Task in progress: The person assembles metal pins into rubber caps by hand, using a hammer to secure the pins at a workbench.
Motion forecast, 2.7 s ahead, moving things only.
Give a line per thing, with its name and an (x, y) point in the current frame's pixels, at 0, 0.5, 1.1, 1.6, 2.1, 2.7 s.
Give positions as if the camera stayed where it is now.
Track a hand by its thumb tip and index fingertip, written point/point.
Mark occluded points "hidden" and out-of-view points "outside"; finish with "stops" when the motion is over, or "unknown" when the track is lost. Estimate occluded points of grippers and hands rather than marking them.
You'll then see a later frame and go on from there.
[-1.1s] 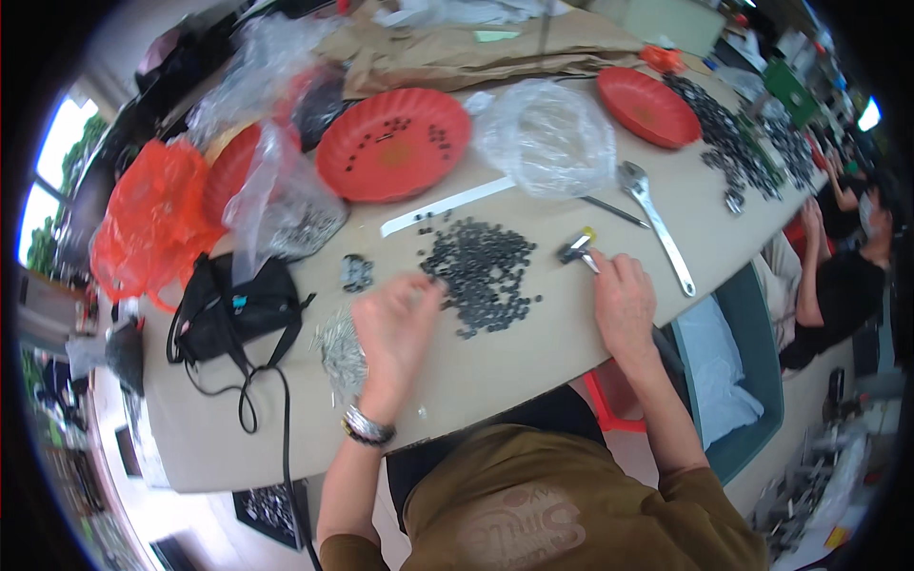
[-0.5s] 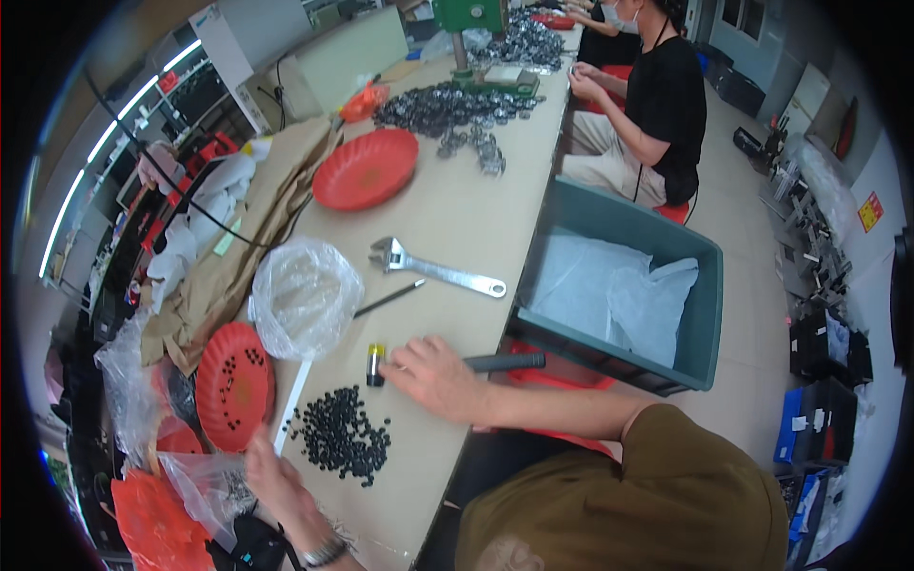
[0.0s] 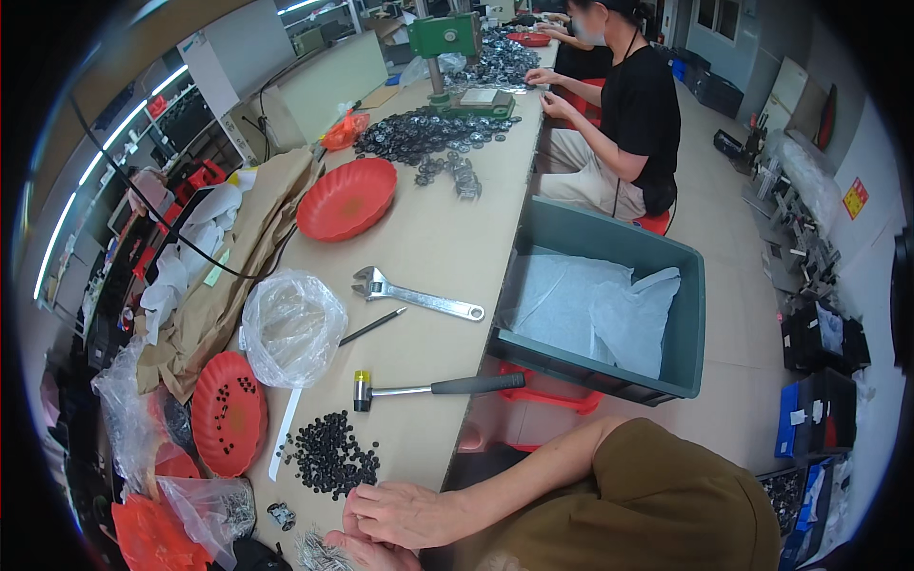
left hand: (324, 520)/(352, 496) (342, 534)/(360, 510) (373, 542)/(379, 537) stops
right hand: (378, 539)/(376, 528) (375, 544)/(370, 532) (373, 544)/(374, 535) (392, 474)/(378, 475) (402, 496)/(378, 501) (383, 523)/(381, 521)

